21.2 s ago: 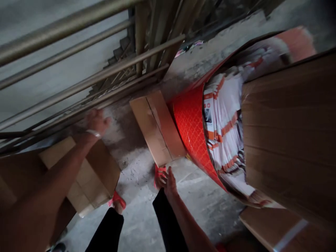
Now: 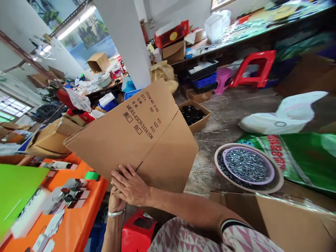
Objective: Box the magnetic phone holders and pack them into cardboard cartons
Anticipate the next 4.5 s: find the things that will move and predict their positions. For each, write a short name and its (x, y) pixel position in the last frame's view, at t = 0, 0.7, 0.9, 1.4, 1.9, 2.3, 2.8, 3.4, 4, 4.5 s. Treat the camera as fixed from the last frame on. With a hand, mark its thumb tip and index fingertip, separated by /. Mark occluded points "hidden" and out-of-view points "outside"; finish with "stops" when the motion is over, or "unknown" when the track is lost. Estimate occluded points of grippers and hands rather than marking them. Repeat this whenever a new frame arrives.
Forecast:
brown printed cardboard carton: (144, 146) (144, 181) (142, 186) (152, 187) (156, 183) (155, 179) (153, 179) (153, 178) (156, 183) (153, 188)
right hand: (118, 198)/(113, 179) (153, 227)/(143, 204) (151, 224)/(145, 206) (150, 191)/(151, 182) (165, 177)/(165, 174) (153, 154)/(154, 152) (144, 162)/(142, 162) (177, 175)/(181, 166) (168, 184)/(168, 178) (152, 166)/(153, 164)

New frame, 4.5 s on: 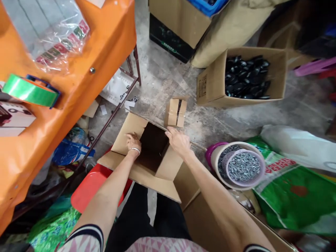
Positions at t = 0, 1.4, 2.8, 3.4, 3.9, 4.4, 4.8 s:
brown printed cardboard carton: (149, 154) (151, 151) (135, 150) (130, 148) (115, 153) (23, 201) (23, 201)
tape dispenser with green tape: (32, 91) (32, 91) (32, 91) (32, 91) (32, 91) (73, 128) (89, 158)
left hand: (139, 142)/(133, 132) (143, 147)/(132, 142) (111, 143)/(112, 148) (111, 142)/(112, 147) (111, 144)/(112, 147) (60, 159)/(74, 149) (60, 180)/(77, 160)
right hand: (166, 130)/(165, 126) (163, 162)/(161, 154) unknown

